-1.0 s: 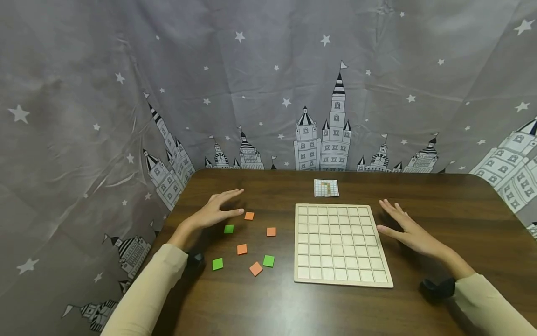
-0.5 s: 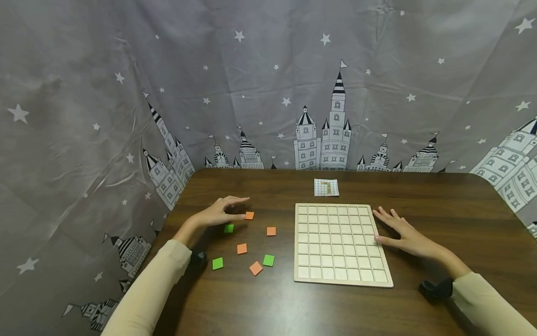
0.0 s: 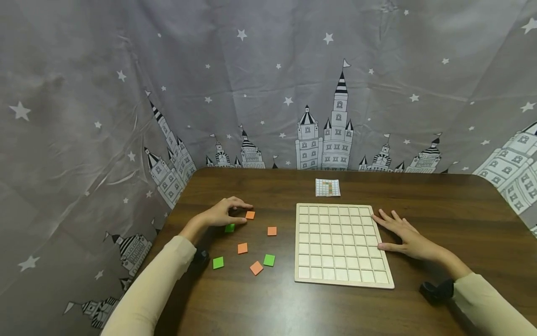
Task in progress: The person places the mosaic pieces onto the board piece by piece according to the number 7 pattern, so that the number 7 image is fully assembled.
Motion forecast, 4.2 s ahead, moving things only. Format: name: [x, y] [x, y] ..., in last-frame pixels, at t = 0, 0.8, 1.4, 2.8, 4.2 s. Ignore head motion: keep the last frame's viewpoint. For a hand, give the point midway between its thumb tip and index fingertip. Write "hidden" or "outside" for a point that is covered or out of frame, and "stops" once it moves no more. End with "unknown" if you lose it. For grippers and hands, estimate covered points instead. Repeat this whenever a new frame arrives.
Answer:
orange square tile: [250, 215] [251, 215] [260, 209] [311, 206] [325, 218]
left hand: [239, 214] [240, 215] [249, 210] [301, 208] [315, 217]

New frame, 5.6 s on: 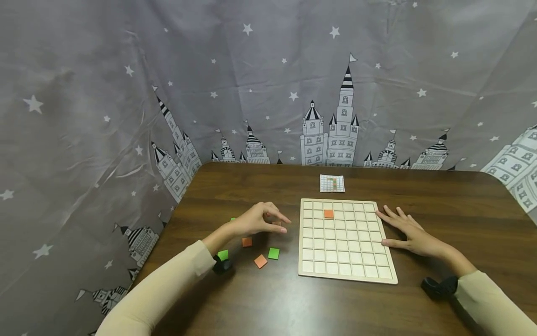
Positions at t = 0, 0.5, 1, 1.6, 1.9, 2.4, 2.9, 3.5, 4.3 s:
green square tile: [274, 253] [274, 253] [274, 253] [274, 254] [274, 253] [276, 250] [276, 249] [282, 240] [313, 209]
left hand: [278, 226] [268, 243] [265, 253] [264, 254] [263, 254] [265, 251] [264, 250] [269, 240] [300, 211]

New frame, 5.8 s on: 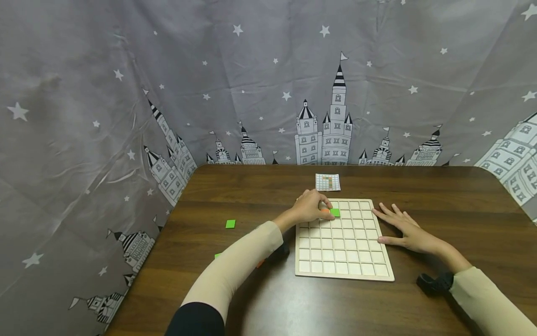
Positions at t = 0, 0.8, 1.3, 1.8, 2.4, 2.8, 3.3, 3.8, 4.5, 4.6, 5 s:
orange square tile: [272, 227] [272, 227] [272, 227] [272, 227] [272, 227] [272, 227] [272, 227] [273, 223] [288, 207] [292, 205] [306, 202]
left hand: [323, 213] [323, 211] [308, 207] [284, 214] [264, 221] [261, 226] [261, 227] [261, 223] [277, 208] [280, 207] [294, 203]

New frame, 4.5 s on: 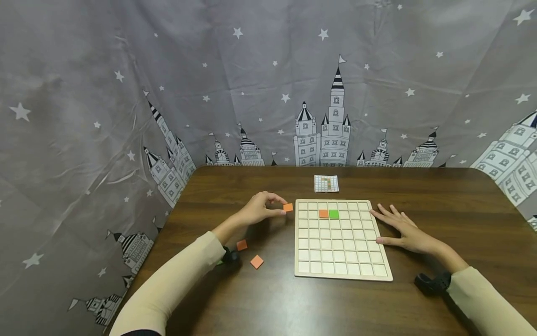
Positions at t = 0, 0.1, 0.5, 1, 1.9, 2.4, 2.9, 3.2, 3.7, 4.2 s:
orange square tile: [288, 207] [291, 206] [305, 202] [323, 201] [342, 208] [343, 212] stops
left hand: [276, 209] [280, 208] [293, 204] [311, 202] [330, 209] [332, 212] [332, 213] [333, 213] [332, 210] [320, 209]

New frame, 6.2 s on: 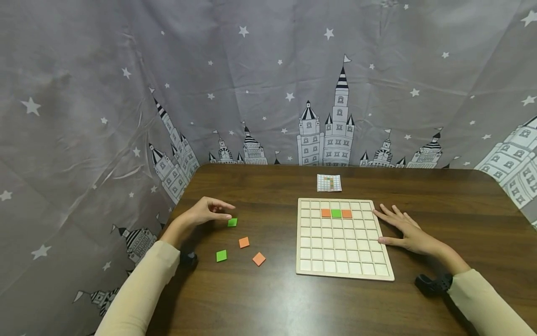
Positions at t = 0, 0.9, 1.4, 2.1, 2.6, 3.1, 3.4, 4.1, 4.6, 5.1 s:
green square tile: [232, 222] [232, 222] [237, 215] [266, 206] [288, 201] [308, 202] [321, 203] [345, 214] [348, 220] [350, 222]
left hand: [222, 213] [221, 222] [226, 215] [254, 207] [277, 203] [297, 203] [309, 205] [333, 214] [337, 219] [338, 221]

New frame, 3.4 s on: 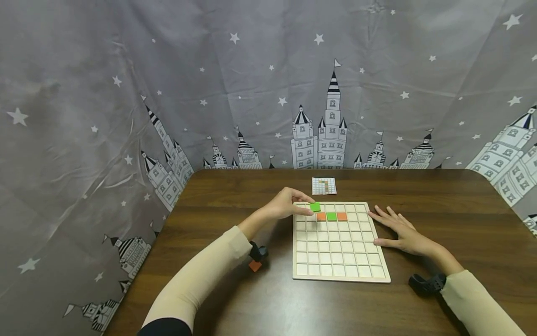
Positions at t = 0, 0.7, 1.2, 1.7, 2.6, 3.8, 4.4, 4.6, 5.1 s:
green square tile: [315, 206] [340, 217] [343, 222] stops
left hand: [304, 208] [328, 217] [332, 222] [333, 224] [333, 224] [282, 239] [250, 256] [246, 259] [245, 261]

